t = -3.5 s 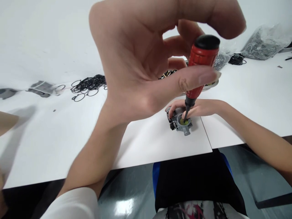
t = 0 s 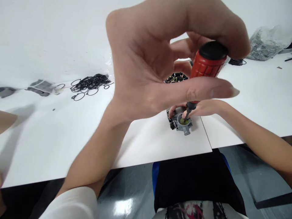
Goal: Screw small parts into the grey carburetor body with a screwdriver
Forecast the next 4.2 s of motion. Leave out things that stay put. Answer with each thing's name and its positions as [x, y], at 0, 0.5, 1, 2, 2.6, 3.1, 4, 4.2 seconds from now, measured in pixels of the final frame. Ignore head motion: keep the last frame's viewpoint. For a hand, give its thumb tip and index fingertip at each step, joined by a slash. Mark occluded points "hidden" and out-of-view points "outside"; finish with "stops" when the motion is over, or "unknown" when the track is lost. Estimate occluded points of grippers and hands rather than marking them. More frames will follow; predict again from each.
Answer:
red-handled screwdriver: hidden hidden hidden hidden hidden [192, 80] hidden [180, 89]

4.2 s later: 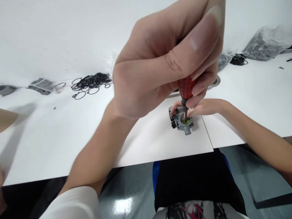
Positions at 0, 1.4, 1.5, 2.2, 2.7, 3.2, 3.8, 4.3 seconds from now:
red-handled screwdriver: [186, 87] [180, 92] [176, 90] [168, 81] [169, 80] [179, 91] [191, 82] [187, 89]
right hand: [185, 118]/[172, 116] [182, 119]/[169, 116] [182, 119]/[170, 117] [181, 118]/[170, 116] [181, 118]/[167, 113] [183, 118]/[165, 113] [182, 118]/[170, 117] [182, 119]/[166, 114]

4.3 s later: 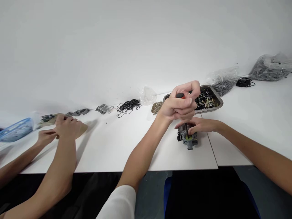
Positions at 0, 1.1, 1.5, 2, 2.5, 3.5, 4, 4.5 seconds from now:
red-handled screwdriver: [184, 114] [181, 113] [178, 116] [156, 116] [161, 118] stops
left hand: [193, 85]/[190, 93] [183, 76]/[182, 93] [171, 84]/[178, 90] [148, 98]/[146, 104] [155, 104]/[152, 109] [156, 104]/[153, 108] stops

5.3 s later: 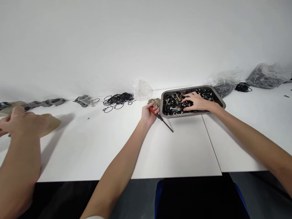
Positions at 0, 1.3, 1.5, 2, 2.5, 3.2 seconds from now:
right hand: [183, 110]/[181, 104] [189, 102]/[184, 102] [187, 104]/[184, 103] [188, 103]/[185, 102] [188, 100]/[184, 99] [187, 93]/[186, 93]

